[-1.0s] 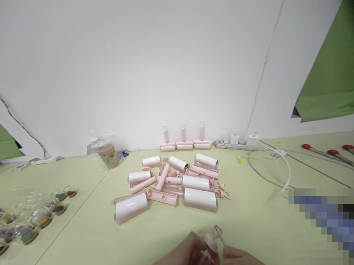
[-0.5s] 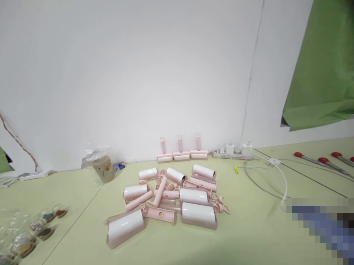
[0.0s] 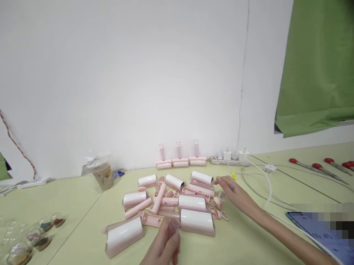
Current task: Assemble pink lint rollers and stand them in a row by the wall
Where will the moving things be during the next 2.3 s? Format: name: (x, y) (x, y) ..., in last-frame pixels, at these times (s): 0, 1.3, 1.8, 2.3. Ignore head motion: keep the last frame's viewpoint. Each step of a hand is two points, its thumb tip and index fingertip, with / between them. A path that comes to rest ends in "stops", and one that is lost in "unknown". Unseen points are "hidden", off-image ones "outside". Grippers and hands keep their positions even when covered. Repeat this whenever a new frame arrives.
pink lint roller frame: (197, 159) (195, 159) (198, 186) (203, 246)
pink loop cap: (196, 141) (196, 142) (202, 163) (214, 209)
clear handle tube: (196, 150) (196, 150) (200, 174) (210, 228)
clear handle tube: (173, 230) hidden hidden (159, 237)
right hand: (220, 179)/(217, 186) (195, 158)/(197, 155) unknown

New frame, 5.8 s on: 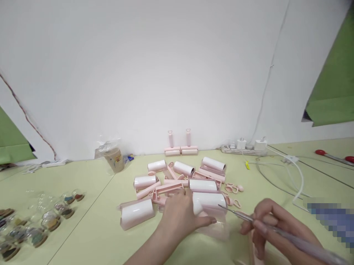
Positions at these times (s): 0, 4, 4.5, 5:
pink lint roller frame: (259, 249) (165, 243) (165, 243) (183, 231)
thin metal pry tool: (271, 231) hidden (266, 208) (251, 175)
white lint roll: (209, 202) (202, 214) stops
pink loop cap: hidden hidden (254, 213) (238, 185)

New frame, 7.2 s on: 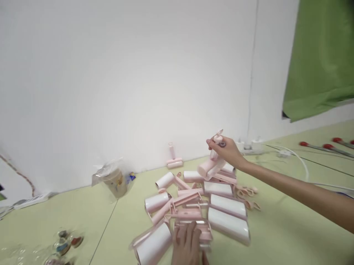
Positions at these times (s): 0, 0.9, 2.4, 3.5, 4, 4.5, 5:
pink lint roller frame: (199, 233) (205, 245) stops
pink lint roller frame: (211, 165) outside (279, 259) (292, 221) (295, 214) (293, 221) (293, 221)
thin metal pry tool: (221, 144) outside (314, 262) (301, 220) (306, 218) (304, 223) (231, 180)
white lint roll: (210, 172) outside (245, 247) (256, 209) (236, 204) (199, 232) (201, 190)
clear roller cover: (209, 174) outside stops
clear handle tube: (215, 151) outside hidden hidden hidden hidden (313, 227)
pink loop cap: (218, 137) outside hidden hidden hidden hidden (342, 235)
round pink end plug: hidden hidden (252, 232) hidden hidden hidden (210, 255)
left hand: (205, 259)/(201, 233) outside/(222, 242) (260, 254)/(245, 227) (268, 195)/(253, 189) (231, 181)/(228, 186) (200, 198)/(199, 212) (212, 197)/(207, 182)
right hand: (207, 141)/(210, 147) outside/(337, 234) (300, 261)/(302, 263) (283, 209)/(272, 209) (282, 204)/(274, 207) (272, 210)/(267, 219) (215, 174)/(221, 181)

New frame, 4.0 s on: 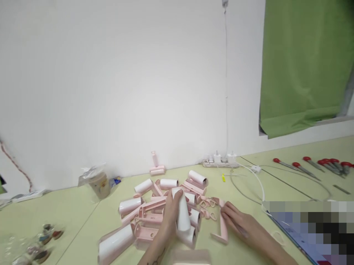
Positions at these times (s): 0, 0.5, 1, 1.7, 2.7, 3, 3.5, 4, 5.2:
pink lint roller frame: (222, 222) (206, 222) stops
thin metal pry tool: (238, 227) (216, 228) (176, 189) (194, 174) hidden hidden hidden hidden (231, 246)
white lint roll: (182, 211) (153, 230) (162, 196) (164, 197) (153, 214) (156, 216) (152, 203) (190, 203) outside
clear handle tube: (135, 254) (135, 254) (135, 254) (135, 254) (135, 254) (135, 254) (135, 254) (135, 254) outside
round pink end plug: hidden hidden (136, 245) (136, 245) (136, 245) (136, 245) (126, 255) (140, 214) hidden
left hand: (182, 190)/(182, 195) (153, 203)/(154, 215) (165, 203)/(164, 190) (162, 203)/(165, 189) (145, 259)/(147, 255) (154, 260)/(152, 253) (146, 263)/(146, 257) (152, 214)/(151, 208) outside
right hand: (223, 213)/(219, 216) (200, 216)/(198, 223) (165, 183)/(173, 189) (195, 167)/(188, 170) (151, 215)/(156, 209) (154, 210)/(156, 205) (150, 211)/(145, 194) (181, 209)/(176, 188) outside/(178, 248)

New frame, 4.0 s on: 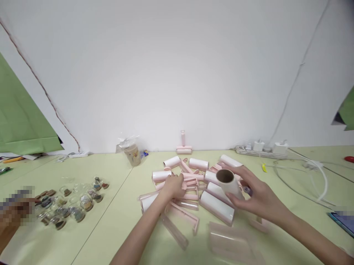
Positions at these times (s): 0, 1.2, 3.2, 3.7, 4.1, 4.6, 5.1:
pink lint roller frame: (260, 219) (260, 219) (260, 219) (265, 212) (290, 197) (216, 178) (213, 191)
assembled pink lint roller: (184, 146) (184, 146) (225, 153) (298, 246) (284, 239) (308, 211) (308, 211)
thin metal pry tool: hidden (301, 241) hidden hidden hidden (263, 177) (251, 168)
white lint roll: (230, 186) (233, 241) (230, 237) (230, 237) (230, 237) (230, 237) hidden
clear handle tube: (293, 226) (293, 226) (293, 226) (283, 220) (265, 202) (238, 177) (230, 192)
clear handle tube: (175, 232) (188, 240) hidden hidden hidden hidden hidden
left hand: (185, 187)/(183, 182) (173, 250)/(186, 233) unknown
right hand: (229, 191)/(224, 169) (256, 254)/(226, 224) (227, 166)/(233, 159) outside/(308, 249) (307, 260)/(288, 236) (257, 174)/(249, 170) (224, 192)/(230, 190)

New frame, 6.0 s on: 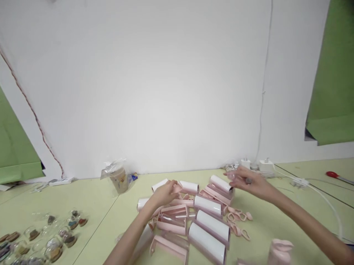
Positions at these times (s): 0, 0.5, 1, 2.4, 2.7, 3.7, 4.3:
pink lint roller frame: (175, 189) (178, 196) stops
thin metal pry tool: (247, 181) (225, 211) (260, 205) (240, 178) (239, 185) (286, 199) outside
white lint roll: hidden hidden hidden hidden hidden (220, 213) (257, 202)
clear roller cover: hidden hidden hidden hidden hidden (222, 222) (260, 209)
clear handle tube: (235, 175) (212, 204) (216, 213) (142, 198) (166, 184) hidden hidden
pink loop cap: hidden (208, 178) (226, 207) (233, 162) hidden hidden hidden
left hand: (178, 194)/(176, 186) (211, 184)/(216, 191) (224, 215)/(221, 218) (152, 194)/(153, 197) (168, 186)/(168, 186) (217, 229)/(216, 202) (259, 203)/(252, 191)
right hand: (231, 181)/(227, 176) (228, 208)/(207, 200) (241, 200)/(240, 209) (237, 167)/(237, 175) (230, 186)/(223, 184) (279, 175)/(270, 177) outside/(283, 249)

